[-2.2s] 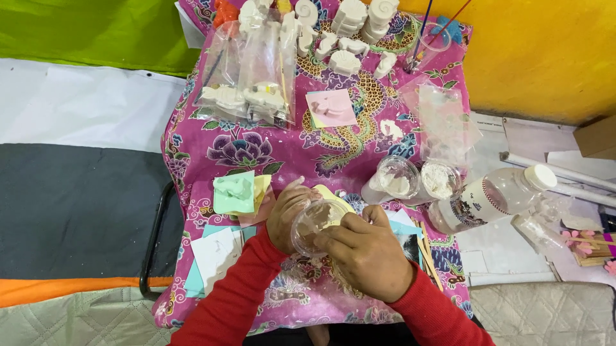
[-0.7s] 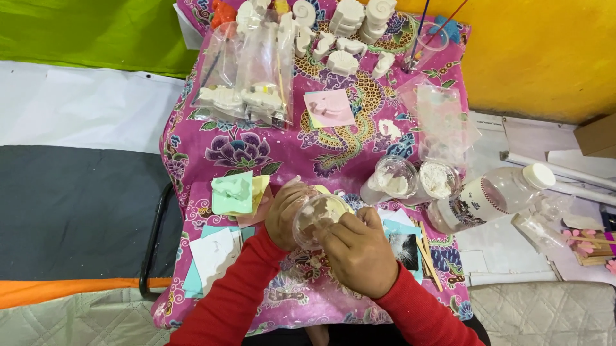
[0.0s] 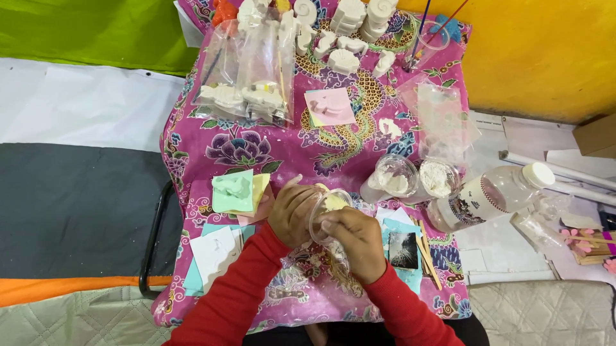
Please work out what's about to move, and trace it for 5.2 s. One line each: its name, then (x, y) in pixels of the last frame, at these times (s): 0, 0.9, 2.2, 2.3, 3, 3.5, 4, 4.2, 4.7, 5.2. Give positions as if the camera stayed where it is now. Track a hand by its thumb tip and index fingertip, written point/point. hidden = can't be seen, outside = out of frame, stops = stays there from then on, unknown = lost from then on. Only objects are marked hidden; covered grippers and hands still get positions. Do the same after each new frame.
clear plastic cup with plaster mix: (330, 216) (278, 176) stops
clear plastic spoon: hidden (336, 221) (338, 224) (337, 224) (337, 221) (350, 218) (342, 222) (338, 223) (341, 216) (342, 216)
left hand: (326, 222)/(317, 194) (295, 187)/(249, 161) (296, 187)/(247, 162) (296, 187)/(248, 162) (298, 189)/(247, 162) (297, 188)/(247, 161) (297, 187)/(247, 162) (298, 187)/(247, 161) (302, 184)/(251, 162) (300, 182)/(251, 161)
right hand: (326, 224)/(318, 227) (355, 241)/(349, 232) (353, 238)/(346, 229) (353, 239)/(347, 231) (355, 238)/(346, 233) (366, 234)/(361, 230) (354, 236)/(347, 231) (351, 236)/(345, 233) (351, 220)/(347, 223) (364, 223)/(355, 224)

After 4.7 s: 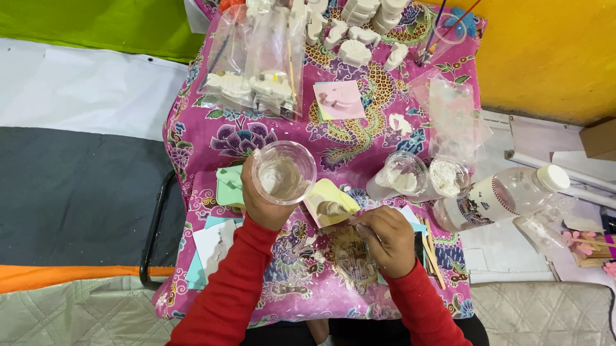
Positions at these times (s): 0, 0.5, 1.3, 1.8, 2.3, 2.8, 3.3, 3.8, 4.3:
clear plastic spoon: (348, 215) (350, 215) (357, 219) (367, 213) (360, 216) (359, 217) (352, 221) (362, 214) (362, 213)
right hand: (359, 220)/(355, 222) (372, 223)/(363, 224) (376, 226)/(370, 226) (390, 222)/(380, 221) (379, 220)/(374, 224) (378, 228)/(371, 226) (365, 227)/(364, 229) (382, 223)/(376, 225) (380, 220)/(375, 223)

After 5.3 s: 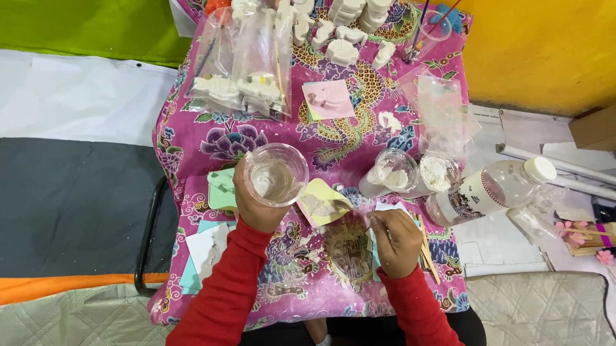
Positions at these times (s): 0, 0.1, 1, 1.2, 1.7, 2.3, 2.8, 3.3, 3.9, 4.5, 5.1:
clear plastic cup with plaster mix: (275, 175) (275, 175) (274, 175) (275, 175) (276, 175) (276, 177) (301, 211) (308, 225) (317, 216) (323, 217) (323, 218)
clear plastic spoon: (357, 211) (354, 214) (346, 215) (346, 211) (342, 211) (336, 208) (317, 220) (305, 227) (312, 219) (320, 223) (328, 227)
left hand: (302, 183)/(251, 159) (301, 181)/(250, 159) (302, 180)/(249, 157) (302, 182)/(249, 159) (303, 181)/(251, 159) (304, 182)/(251, 161) (317, 209)/(279, 191) (320, 219)/(296, 201) (322, 203)/(307, 195) (327, 216)/(311, 200) (331, 216)/(311, 194)
right hand: (375, 216)/(369, 220) (373, 217)/(367, 222) (369, 222)/(362, 224) (369, 218)/(359, 219) (355, 212)/(351, 213) (347, 211)/(344, 212) (333, 246)/(330, 235) (321, 241)/(306, 227) (326, 230)/(318, 217) (319, 229)/(316, 228) (331, 216)/(325, 222)

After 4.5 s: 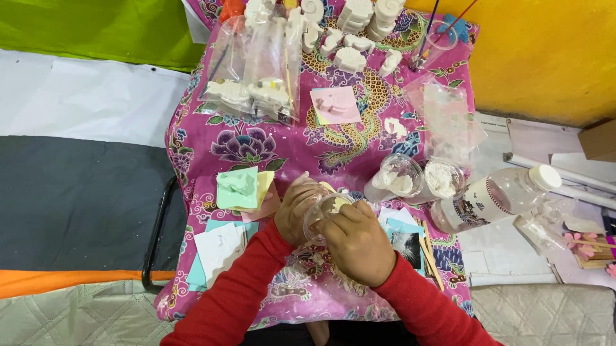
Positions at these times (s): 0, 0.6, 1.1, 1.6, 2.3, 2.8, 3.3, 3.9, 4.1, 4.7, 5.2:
clear plastic cup with plaster mix: (329, 218) (329, 219) (320, 195) (272, 176) (276, 177) (277, 176) (277, 176) (278, 176) (277, 177) (276, 177) (289, 192)
clear plastic spoon: (327, 223) (334, 227) (349, 209) (337, 216) (333, 222) (337, 223) (337, 221) (335, 217) (335, 218) (342, 217) (361, 212)
left hand: (334, 218)/(318, 201) (337, 217)/(318, 195) (332, 200)/(310, 174) (291, 180)/(245, 160) (295, 182)/(250, 162) (297, 183)/(251, 161) (295, 183)/(251, 161) (296, 181)/(252, 161) (299, 175)/(254, 160) (296, 184)/(250, 161) (317, 197)/(273, 166)
right hand: (326, 229)/(323, 228) (338, 217)/(331, 222) (394, 224)/(386, 214) (350, 232)/(346, 224) (349, 240)/(343, 232) (355, 243)/(349, 233) (350, 236)/(347, 228) (350, 232)/(344, 223) (354, 227)/(346, 226) (359, 232)/(354, 226) (392, 241)/(387, 237)

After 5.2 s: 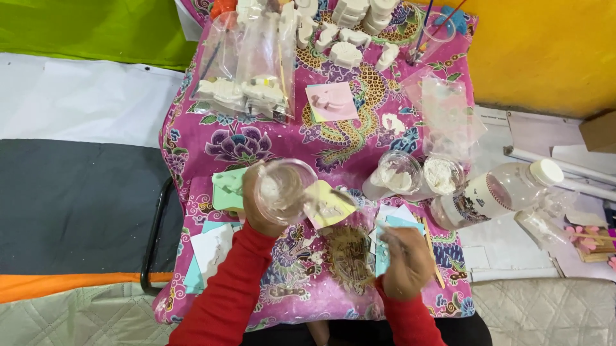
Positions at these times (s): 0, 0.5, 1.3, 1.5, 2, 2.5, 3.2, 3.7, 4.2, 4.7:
clear plastic cup with plaster mix: (285, 190) (308, 215) (308, 216) (311, 217) (314, 215) (316, 209) (313, 210) (316, 219) (320, 221) (322, 221)
clear plastic spoon: (358, 209) (302, 214) (309, 212) (305, 212) (309, 210) (312, 206) (302, 213) (315, 223) (314, 225) (320, 223)
left hand: (314, 194)/(268, 164) (316, 210)/(302, 191) (323, 218)/(305, 190) (323, 217)/(305, 189) (323, 215)/(302, 192) (322, 213)/(311, 190) (321, 213)/(304, 190) (327, 216)/(308, 196) (330, 218)/(312, 199) (328, 222)/(311, 199)
right hand: (390, 237)/(385, 233) (316, 233)/(301, 215) (329, 233)/(317, 225) (319, 231)/(308, 221) (326, 228)/(313, 215) (321, 230)/(313, 213) (303, 230)/(298, 219) (325, 234)/(314, 225) (330, 232)/(321, 218) (334, 236)/(324, 225)

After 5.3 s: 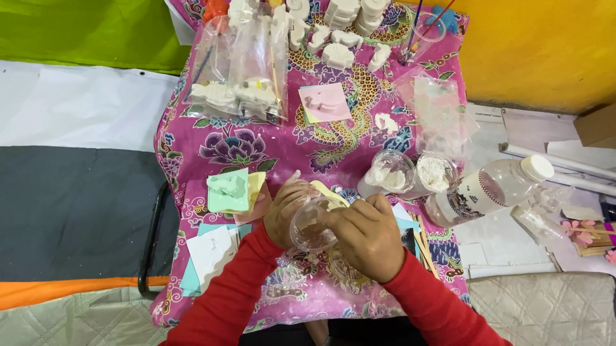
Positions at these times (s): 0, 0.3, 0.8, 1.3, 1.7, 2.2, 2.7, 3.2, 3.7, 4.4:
clear plastic cup with plaster mix: (318, 223) (317, 220) (318, 220) (322, 221) (323, 219) (297, 185) (271, 172) stops
clear plastic spoon: (312, 227) (310, 223) (314, 220) (318, 224) (317, 224) (337, 192) (331, 219) (324, 218) (329, 218) (334, 217)
left hand: (323, 215)/(310, 198) (319, 216)/(306, 196) (319, 219)/(307, 194) (326, 220)/(315, 195) (319, 218)/(316, 194) (310, 186)/(280, 160) (288, 183)/(244, 157) stops
right hand: (332, 219)/(321, 217) (325, 225)/(319, 228) (324, 231)/(320, 228) (324, 215)/(328, 218) (318, 217)/(320, 225) (378, 198)/(370, 192) (351, 242)/(343, 231) (342, 236)/(337, 226) (344, 234)/(340, 227) (348, 235)/(346, 229)

